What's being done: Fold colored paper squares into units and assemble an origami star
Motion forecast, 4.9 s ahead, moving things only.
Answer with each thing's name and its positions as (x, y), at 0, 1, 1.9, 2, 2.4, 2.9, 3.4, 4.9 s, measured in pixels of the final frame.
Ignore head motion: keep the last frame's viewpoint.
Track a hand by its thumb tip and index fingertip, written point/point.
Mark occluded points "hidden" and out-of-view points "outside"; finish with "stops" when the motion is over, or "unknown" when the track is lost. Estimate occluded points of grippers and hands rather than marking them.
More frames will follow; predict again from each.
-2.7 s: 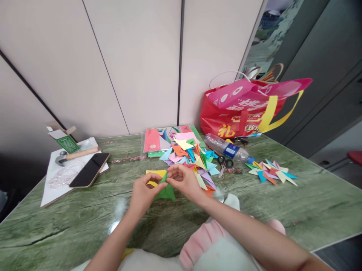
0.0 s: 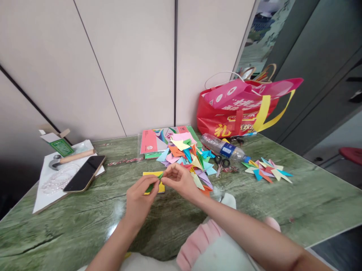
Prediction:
green origami paper: (154, 184) (165, 197) (162, 192) (160, 190) (157, 185) (156, 186) (158, 184) (162, 178)
right hand: (162, 180)/(166, 175) (163, 177)/(169, 182) (163, 180)/(166, 178) (163, 179)/(164, 178) (164, 185)/(161, 182) (162, 189)/(162, 184) (162, 188)/(167, 182) (163, 181)/(166, 181)

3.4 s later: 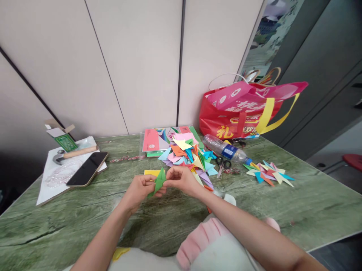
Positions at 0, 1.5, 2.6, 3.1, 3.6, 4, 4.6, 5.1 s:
green origami paper: (159, 181) (163, 175) (164, 177) (161, 176) (159, 182) (159, 182) (159, 175) (157, 173)
left hand: (164, 184)/(166, 183) (166, 183)/(168, 182) (171, 185)/(169, 186) (168, 184)/(169, 184) (161, 177)/(158, 183) (161, 176)/(160, 183) (159, 174)/(159, 179) (156, 173)/(157, 176)
right hand: (163, 185)/(168, 179) (164, 178)/(167, 178) (162, 178)/(166, 180) (163, 178)/(166, 180) (161, 186)/(163, 182) (162, 183)/(166, 182) (163, 182)/(163, 169) (163, 187)/(159, 175)

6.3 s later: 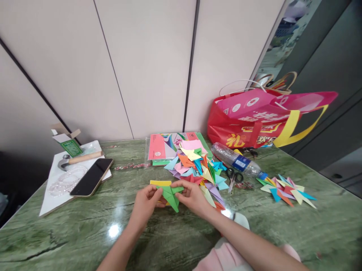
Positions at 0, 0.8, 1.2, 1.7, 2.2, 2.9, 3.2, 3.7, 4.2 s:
green origami paper: (171, 196) (171, 203) (166, 198) (169, 203) (170, 207) (174, 202) (167, 200) (165, 204) (165, 207)
left hand: (166, 189)/(165, 193) (169, 191)/(167, 192) (164, 186)/(161, 187) (168, 190)/(165, 190) (172, 194)/(168, 191) (178, 198)/(177, 186) (172, 191)/(175, 194) (175, 195)/(176, 195) (170, 196)/(167, 194)
right hand: (175, 195)/(171, 187) (174, 190)/(173, 193) (177, 189)/(172, 193) (175, 197)/(172, 186) (175, 199)/(170, 190) (177, 193)/(176, 186) (177, 195)/(171, 185) (176, 200)/(171, 190) (175, 201)/(171, 194)

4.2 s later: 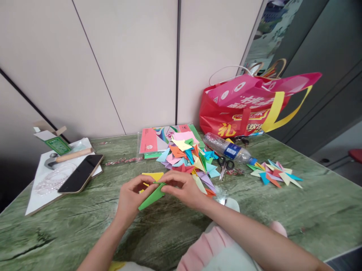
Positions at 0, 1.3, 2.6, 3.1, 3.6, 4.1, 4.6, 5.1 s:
green origami paper: (152, 196) (160, 186) (158, 180) (157, 182) (163, 173) (185, 150) (187, 163) (187, 163)
bright yellow paper square: (152, 178) (152, 178) (152, 178) (152, 178) (152, 178) (152, 178) (151, 193) (152, 196)
left hand: (157, 185)/(154, 184) (159, 185)/(159, 186) (154, 186)/(158, 187) (161, 185)/(159, 189) (162, 188)/(159, 188) (152, 201)/(154, 184) (154, 199)/(156, 184) (155, 202)/(156, 188)
right hand: (162, 189)/(158, 183) (161, 190)/(161, 186) (166, 173)/(163, 174) (164, 184)/(166, 182) (164, 183)/(161, 181) (178, 167)/(176, 158) (172, 184)/(164, 174) (166, 188)/(163, 178)

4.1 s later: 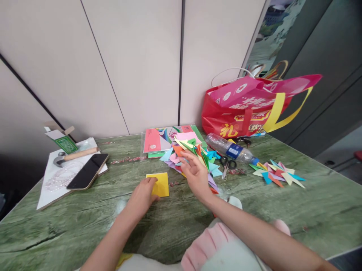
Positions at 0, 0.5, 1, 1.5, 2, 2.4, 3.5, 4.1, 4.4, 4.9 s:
green origami paper: (189, 148) (190, 161) stops
bright yellow paper square: (158, 184) (160, 186) (160, 187) (159, 188) (159, 184) (160, 191) (161, 185) (168, 172) (167, 173) (167, 177)
left hand: (156, 198)/(158, 182) (159, 196)/(161, 182) (159, 200)/(160, 186) (163, 202)/(162, 190) (162, 193)/(159, 188) (156, 204)/(157, 188) (157, 192)/(156, 196) (165, 185)/(161, 167) (152, 170)/(157, 163) (164, 181)/(161, 171)
right hand: (182, 165)/(180, 156) (176, 182)/(168, 173) (171, 186)/(167, 176) (171, 183)/(169, 176) (173, 178)/(171, 173) (171, 179)/(170, 174) (169, 189)/(165, 178) (166, 187)/(164, 178) (166, 183)/(165, 180) (169, 181)/(173, 163)

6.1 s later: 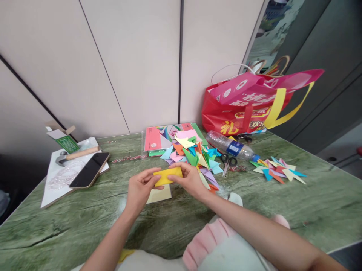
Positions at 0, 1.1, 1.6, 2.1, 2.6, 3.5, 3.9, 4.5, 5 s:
left hand: (162, 175)/(162, 169) (161, 176)/(161, 170) (162, 175)/(162, 171) (164, 178)/(164, 173) (171, 183)/(166, 178) (166, 179)/(167, 175) (164, 177)/(164, 174) (162, 175)/(161, 172) (160, 173)/(158, 171)
right hand: (169, 178)/(170, 169) (171, 173)/(173, 167) (171, 173)/(171, 168) (170, 173)/(168, 173) (171, 173)/(169, 174) (169, 174)/(168, 175) (166, 189)/(168, 170) (168, 182)/(168, 175) (169, 177)/(170, 173)

